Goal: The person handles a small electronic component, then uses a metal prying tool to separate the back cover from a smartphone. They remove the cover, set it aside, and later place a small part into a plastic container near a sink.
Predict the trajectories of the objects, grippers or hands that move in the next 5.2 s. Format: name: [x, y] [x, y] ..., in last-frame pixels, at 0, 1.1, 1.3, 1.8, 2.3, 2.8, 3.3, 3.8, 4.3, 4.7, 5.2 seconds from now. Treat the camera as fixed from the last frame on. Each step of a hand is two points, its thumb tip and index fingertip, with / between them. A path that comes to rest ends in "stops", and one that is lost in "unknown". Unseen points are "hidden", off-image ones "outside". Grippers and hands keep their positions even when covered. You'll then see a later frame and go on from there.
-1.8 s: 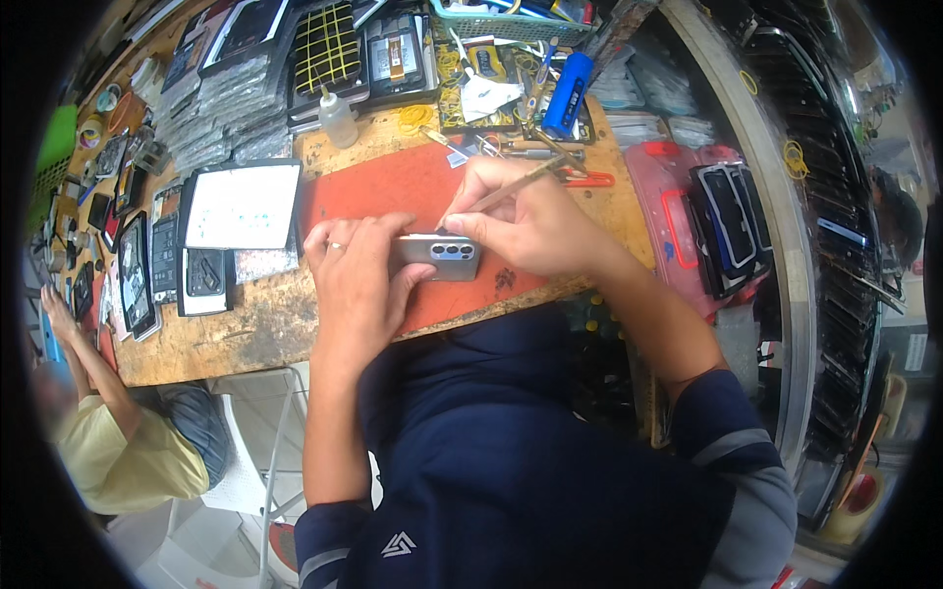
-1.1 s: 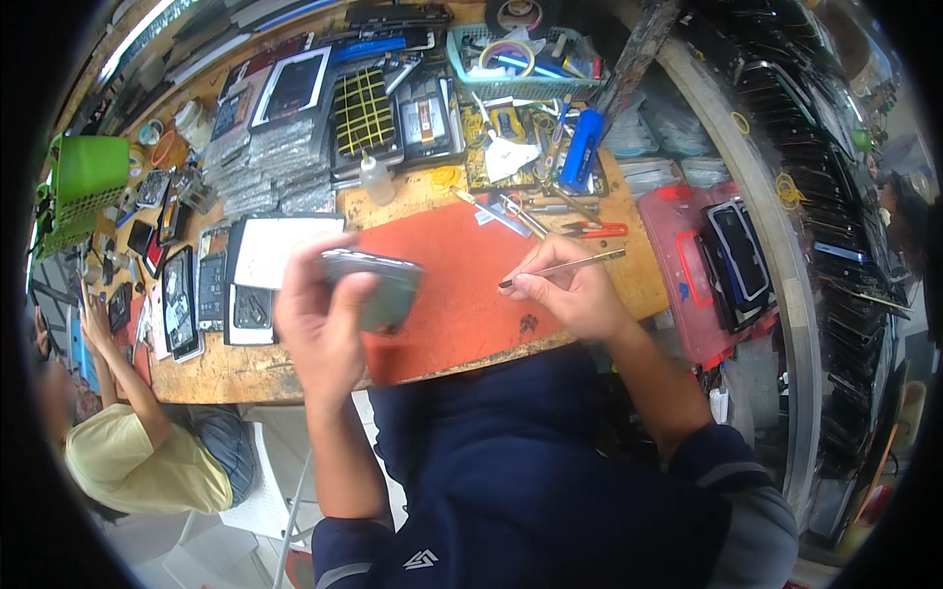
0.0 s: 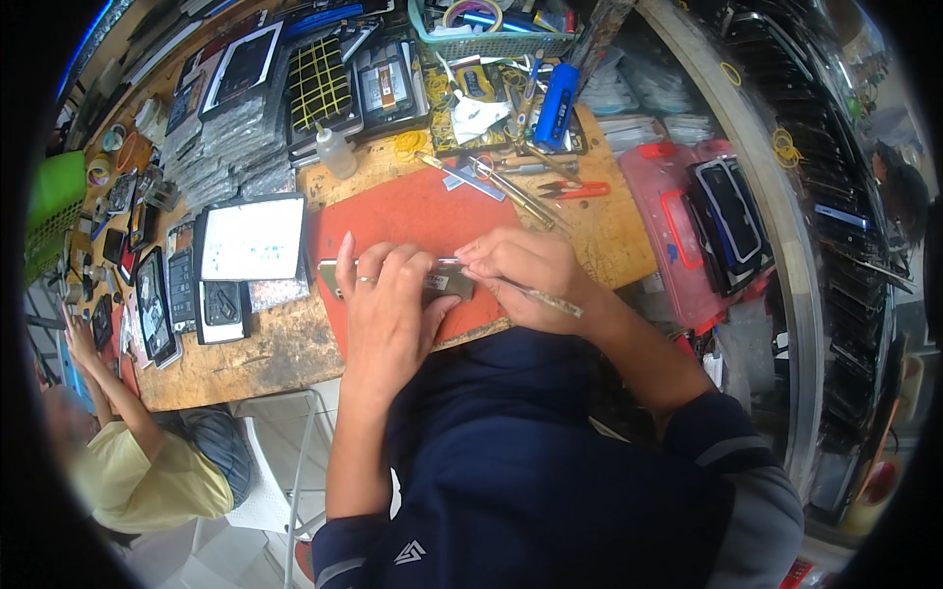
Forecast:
smartphone body: [436, 267] [413, 282] [416, 273] [418, 270] [436, 277] [441, 279] [447, 290] [398, 294] [415, 300] [416, 304] [423, 303]
phone back cover: [436, 284] [447, 293] [450, 287] [453, 288] [439, 290] [448, 290] [451, 299] hidden hidden hidden hidden
metal prying tool: [523, 290] [515, 224] [539, 246] [521, 240] [533, 263] [516, 236] [540, 294] [539, 311] [552, 313] [539, 338] [519, 337]
left hand: [452, 297]/[429, 263] [442, 305]/[432, 274] [443, 298]/[436, 263] [439, 300]/[442, 261] [436, 299]/[432, 269] [431, 298]/[434, 273] [431, 306]/[435, 280] [437, 316]/[458, 301] [431, 312]/[438, 311] [426, 316]/[434, 312] [426, 312]/[428, 317]
right hand: [479, 270]/[482, 266] [473, 268]/[489, 262] [480, 264]/[496, 265] [476, 273]/[493, 273] [473, 278]/[484, 279] [465, 274]/[475, 271] [489, 299]/[491, 297] [489, 308]/[492, 310] [492, 319]/[502, 311] [490, 326]/[500, 319] [481, 329]/[487, 324]

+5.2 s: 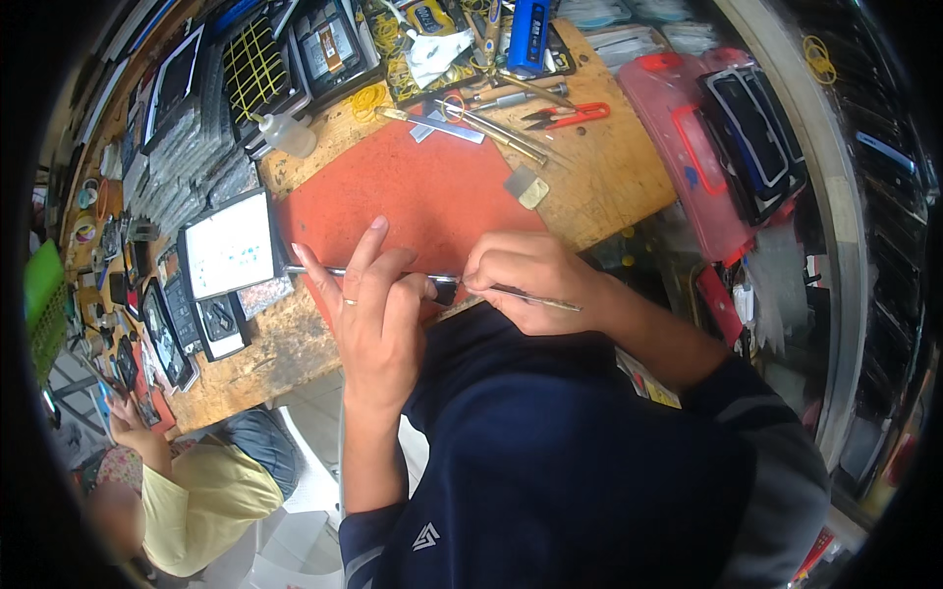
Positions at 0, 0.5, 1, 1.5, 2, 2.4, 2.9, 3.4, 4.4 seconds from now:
smartphone body: [410, 275] [401, 287] [386, 276] [378, 267] [376, 265] [351, 251] [367, 249] [328, 210] [326, 239]
phone back cover: hidden hidden hidden hidden [377, 270] [349, 256] [343, 243] [336, 225] hidden
metal prying tool: [523, 296] [530, 314] [504, 339] [495, 334] [579, 246] [467, 230] [570, 181] [438, 204] [482, 194]
left hand: [415, 284]/[417, 291] [445, 298]/[422, 310] [424, 298]/[416, 292] [420, 297]/[416, 286] [441, 299]/[431, 283] [462, 287]/[436, 267] [419, 264]/[390, 264] [362, 213]/[304, 223] [372, 232]/[328, 244]
right hand: [480, 292]/[484, 287] [486, 299]/[492, 297] [480, 307]/[484, 303] [478, 305]/[476, 302] [511, 266]/[521, 265] [408, 257]/[425, 255] [499, 190]/[503, 186] [378, 209]/[356, 182] [410, 246]/[404, 226]

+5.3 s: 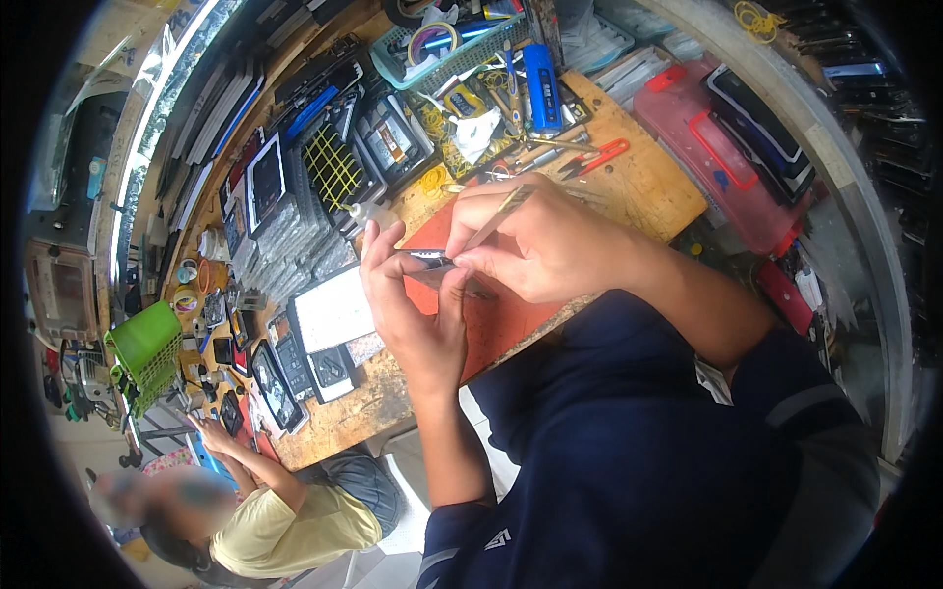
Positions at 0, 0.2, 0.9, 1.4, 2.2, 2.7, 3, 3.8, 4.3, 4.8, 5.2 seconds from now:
smartphone body: [427, 264] [429, 268] [419, 286] [420, 292] [433, 296] [427, 297] [426, 295] [430, 294] stops
metal prying tool: [492, 224] [495, 228] [518, 276] [508, 286] [527, 293] [536, 282] [526, 290] [518, 290] [520, 290] [525, 295] [524, 298]
left hand: [468, 262]/[420, 264] [470, 267]/[419, 267] [447, 291]/[409, 276] [446, 297]/[408, 282] [452, 313]/[420, 286] [446, 307]/[404, 279] [445, 311]/[408, 276] [439, 326]/[415, 277] [436, 331]/[413, 280] unknown
right hand: [470, 260]/[463, 247] [478, 268]/[475, 257] [481, 293]/[482, 285] [477, 299]/[480, 293] [496, 304]/[498, 298] [495, 297]/[495, 291] [494, 300]/[496, 294] [491, 302]/[491, 298] [496, 300]/[493, 298] [504, 304]/[503, 303] [504, 303]/[500, 303]

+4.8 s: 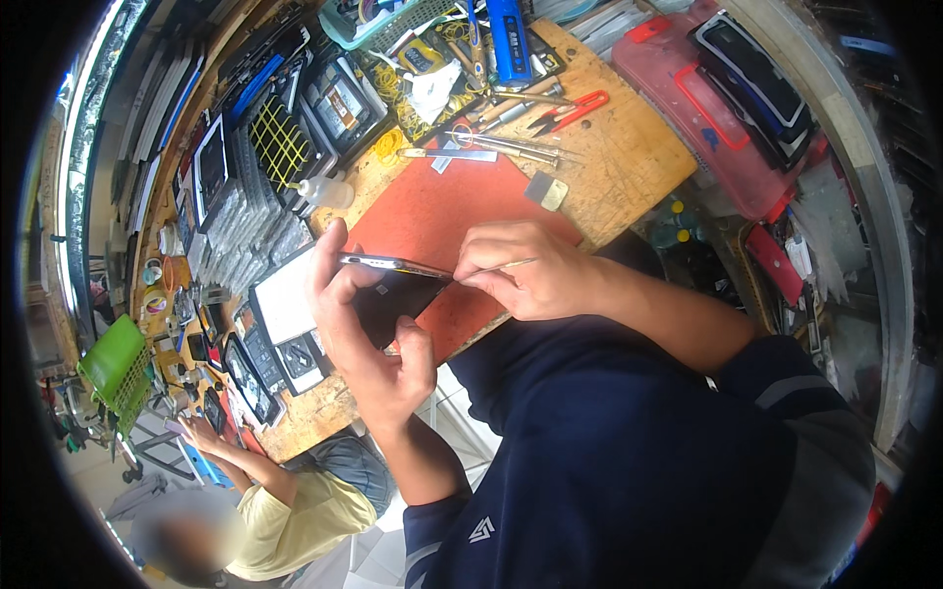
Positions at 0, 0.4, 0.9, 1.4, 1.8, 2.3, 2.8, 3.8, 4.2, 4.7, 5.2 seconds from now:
metal prying tool: [495, 268] [495, 272] [496, 264] [497, 264] [508, 269] [501, 264] [503, 269] [506, 269] [498, 260] [472, 214] [415, 196]
right hand: [472, 280]/[472, 278] [472, 278]/[468, 280] [473, 275]/[470, 276] [472, 274]/[469, 274] [470, 279]/[469, 277] [477, 275]/[475, 274] [475, 278]/[472, 277] [476, 278]/[475, 276] [477, 276]/[473, 271] [462, 255]/[457, 251] [424, 245]/[416, 237]

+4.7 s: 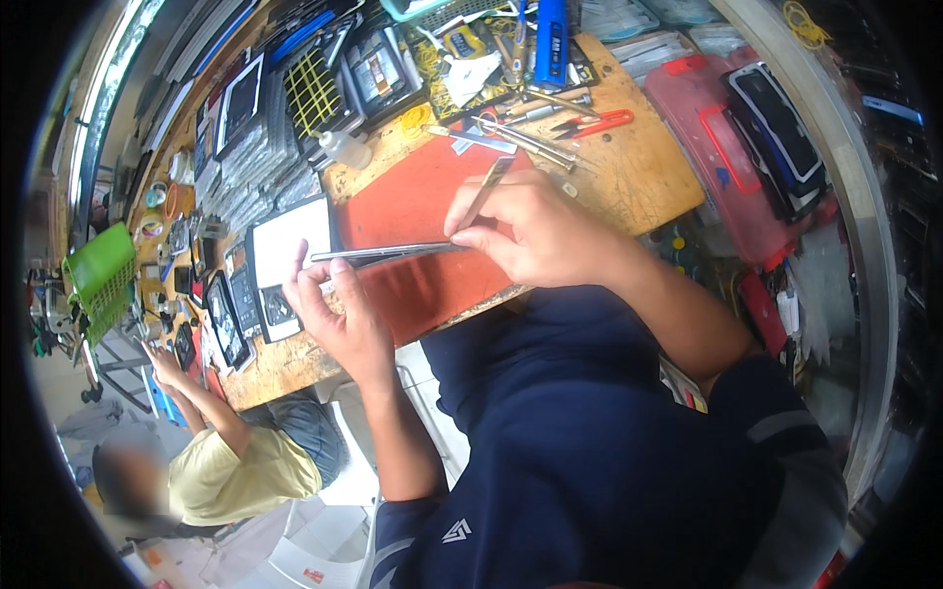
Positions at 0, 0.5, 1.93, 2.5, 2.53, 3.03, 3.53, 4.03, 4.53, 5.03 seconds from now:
smartphone body: [389, 252] [396, 242] [404, 220] [408, 226] [408, 227] [399, 203] [398, 213] [391, 234] stops
phone back cover: [389, 261] [399, 251] [415, 236] [416, 241] [416, 242] [418, 244] [420, 246] [421, 248] [416, 249] [412, 259]
metal prying tool: [482, 196] [432, 167] [458, 143] [473, 158] [481, 159] [547, 204] [547, 240] [530, 281] [526, 261] [511, 278]
left hand: [334, 257]/[337, 264] [410, 230]/[391, 227] [410, 214]/[401, 202] [413, 221]/[406, 213] [415, 221]/[406, 213] [444, 196]/[430, 192] [447, 218]/[435, 208] [430, 247]/[424, 234] [426, 260]/[420, 236] [419, 273]/[414, 240]
right hand: [464, 233]/[460, 227] [430, 215]/[424, 207] [460, 193]/[452, 186] [465, 205]/[461, 201] [469, 207]/[464, 203] [497, 210]/[498, 204] [504, 222]/[490, 228] [486, 259]/[491, 260] [477, 253]/[482, 247] [483, 266]/[477, 258]

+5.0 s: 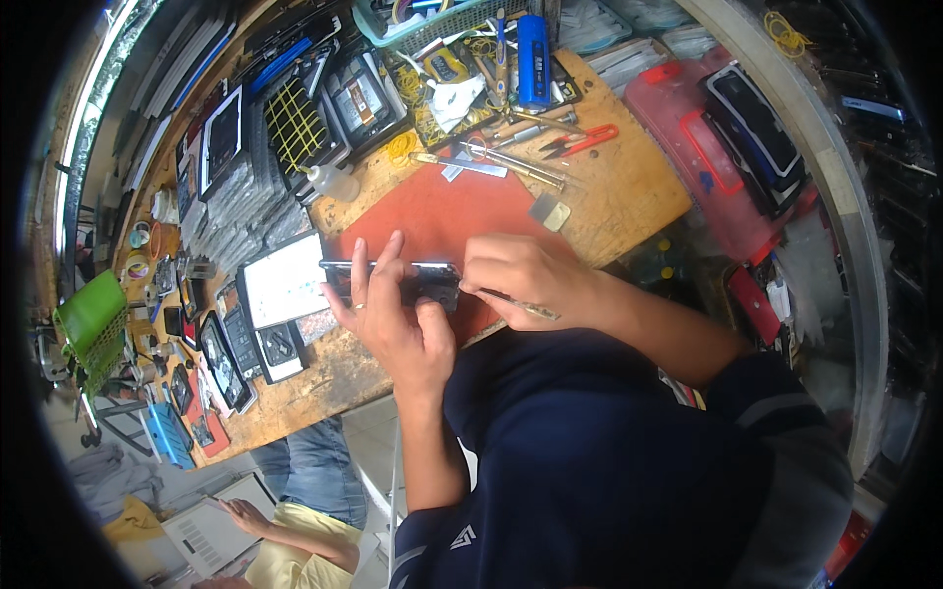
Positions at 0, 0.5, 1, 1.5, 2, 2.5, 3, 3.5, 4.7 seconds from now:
smartphone body: [386, 272] [392, 269] [402, 269] [390, 265] [400, 253] [408, 245] [392, 273] [476, 160] [453, 226]
phone back cover: [411, 290] [410, 292] [412, 298] [389, 301] [403, 304] [411, 304] [386, 318] [257, 346] [259, 260]
metal prying tool: [511, 300] [516, 294] [560, 264] [503, 271] [501, 236] [513, 216] [530, 251] [614, 189] [578, 227]
left hand: [420, 304]/[412, 271] [418, 310]/[411, 269] [419, 320]/[409, 274] [437, 318]/[426, 294] [444, 322]/[433, 305] [444, 318]/[432, 306] [421, 322]/[412, 277] [265, 361]/[262, 347] [237, 277]/[239, 242]
right hand: [483, 291]/[477, 284] [479, 289]/[484, 283] [489, 268]/[487, 260] [452, 245]/[452, 247] [452, 221]/[455, 228] [457, 206]/[451, 219] [473, 244]/[446, 261] [558, 157]/[532, 162] [525, 201]/[504, 211]

